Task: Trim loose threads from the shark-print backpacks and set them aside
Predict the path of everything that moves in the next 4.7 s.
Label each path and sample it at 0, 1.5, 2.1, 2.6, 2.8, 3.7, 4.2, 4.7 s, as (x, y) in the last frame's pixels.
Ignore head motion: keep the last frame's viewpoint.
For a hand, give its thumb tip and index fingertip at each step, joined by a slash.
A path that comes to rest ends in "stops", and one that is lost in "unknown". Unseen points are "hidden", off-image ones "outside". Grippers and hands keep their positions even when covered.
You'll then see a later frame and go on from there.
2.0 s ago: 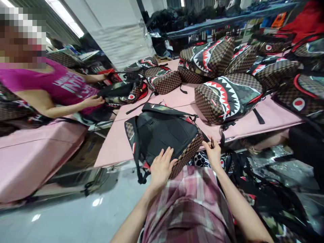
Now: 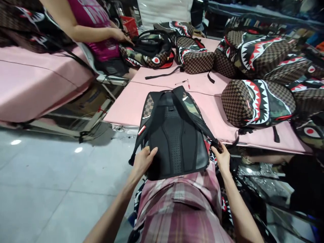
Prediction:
black thread snips: (219, 146) (226, 153) (238, 153) (236, 150) (227, 154) hidden hidden hidden
left hand: (158, 150)/(155, 153) (222, 144)/(224, 144) (222, 148)/(224, 147) (222, 145)/(223, 147) (220, 140)/(219, 142) (218, 142)/(218, 143) stops
right hand: (213, 146)/(217, 141) (228, 152)/(226, 147) (231, 148)/(229, 153) (230, 149)/(227, 150) (223, 152)/(222, 151) (228, 152)/(229, 152) (226, 152)/(227, 150) (226, 151)/(225, 149)

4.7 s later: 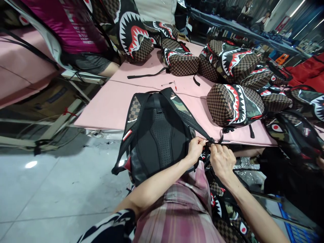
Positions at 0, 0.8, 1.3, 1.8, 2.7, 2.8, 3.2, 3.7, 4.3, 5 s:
checkered shark-print backpack: (161, 138) (161, 137) (162, 137) (165, 139) stops
black thread snips: hidden hidden hidden hidden (215, 141) (214, 141) (208, 149) (212, 146) (227, 142) (223, 147)
left hand: (205, 141)/(205, 143) (206, 141)/(205, 144) (204, 142)/(205, 142) (205, 151)/(202, 139) (198, 153)/(199, 156) (197, 153)/(199, 156) (198, 149)/(194, 151) unknown
right hand: (213, 148)/(212, 147) (211, 147)/(212, 148) (211, 148)/(215, 140) unknown

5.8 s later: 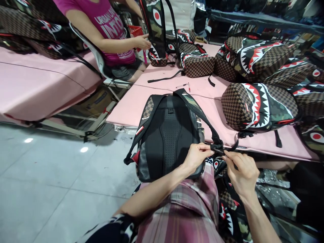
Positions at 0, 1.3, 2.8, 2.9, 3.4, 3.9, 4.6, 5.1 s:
checkered shark-print backpack: (170, 136) (169, 138) (163, 141) (163, 142) (168, 141) (166, 140) (160, 138) (161, 138)
black thread snips: (221, 153) (210, 153) hidden (196, 158) (150, 147) (143, 140) (142, 136) (146, 143)
left hand: (215, 154)/(215, 153) (200, 153)/(201, 156) (115, 127)/(125, 128) (120, 126)/(128, 126) (125, 129)/(135, 127) (132, 133)/(139, 131) (137, 150)/(139, 147) (136, 149)/(139, 148)
right hand: (225, 158)/(224, 153) (204, 153)/(205, 146) (195, 155)/(198, 148) (186, 154)/(189, 149) (150, 147)/(144, 145) (136, 142)/(139, 145) (132, 144)/(143, 147) (137, 146)/(140, 145)

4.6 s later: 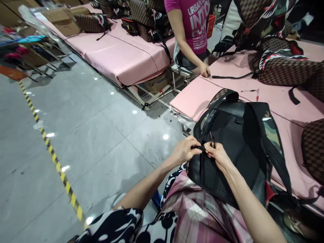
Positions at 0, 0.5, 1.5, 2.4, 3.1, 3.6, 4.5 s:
black thread snips: (212, 141) (214, 149) hidden (221, 165) (219, 163) (224, 167) (231, 162)
left hand: (201, 151)/(202, 148) (201, 149)/(203, 150) (203, 153)/(206, 154) (207, 160)/(208, 158) (207, 161)/(207, 158) (207, 162)/(206, 160) (178, 136)/(178, 138)

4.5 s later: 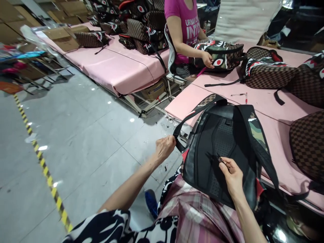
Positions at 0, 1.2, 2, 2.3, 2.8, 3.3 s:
checkered shark-print backpack: (223, 152) (222, 163) (227, 168) (226, 163) (235, 155) (262, 142)
black thread snips: (222, 161) (251, 135) (257, 158) (245, 166) outside (303, 206)
left hand: (172, 140)/(172, 141) (226, 134)/(233, 132) (227, 150)/(238, 148) (212, 153)/(217, 150) (217, 193)/(221, 173) (260, 137)/(259, 134)
right hand: (221, 164)/(221, 160) (249, 135)/(244, 133) (259, 160)/(251, 151) (245, 165)/(243, 165) outside (320, 207)/(302, 201)

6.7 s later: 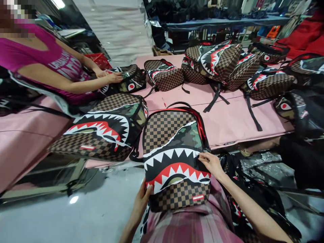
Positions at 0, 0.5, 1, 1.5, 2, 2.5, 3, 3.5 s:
black thread snips: (202, 159) (196, 164) (203, 155) (206, 172) (218, 126) stops
left hand: (151, 183)/(149, 175) (169, 178)/(172, 169) (187, 174)/(186, 162) (200, 155)/(193, 143) (191, 154)/(190, 143) (186, 163)/(186, 149) (187, 167)/(191, 152) (190, 164)/(191, 150)
right hand: (198, 160)/(196, 156) (197, 164)/(194, 158) (199, 156)/(200, 161) (205, 172)/(202, 172) (214, 129)/(217, 124) (195, 155)/(189, 149) unknown

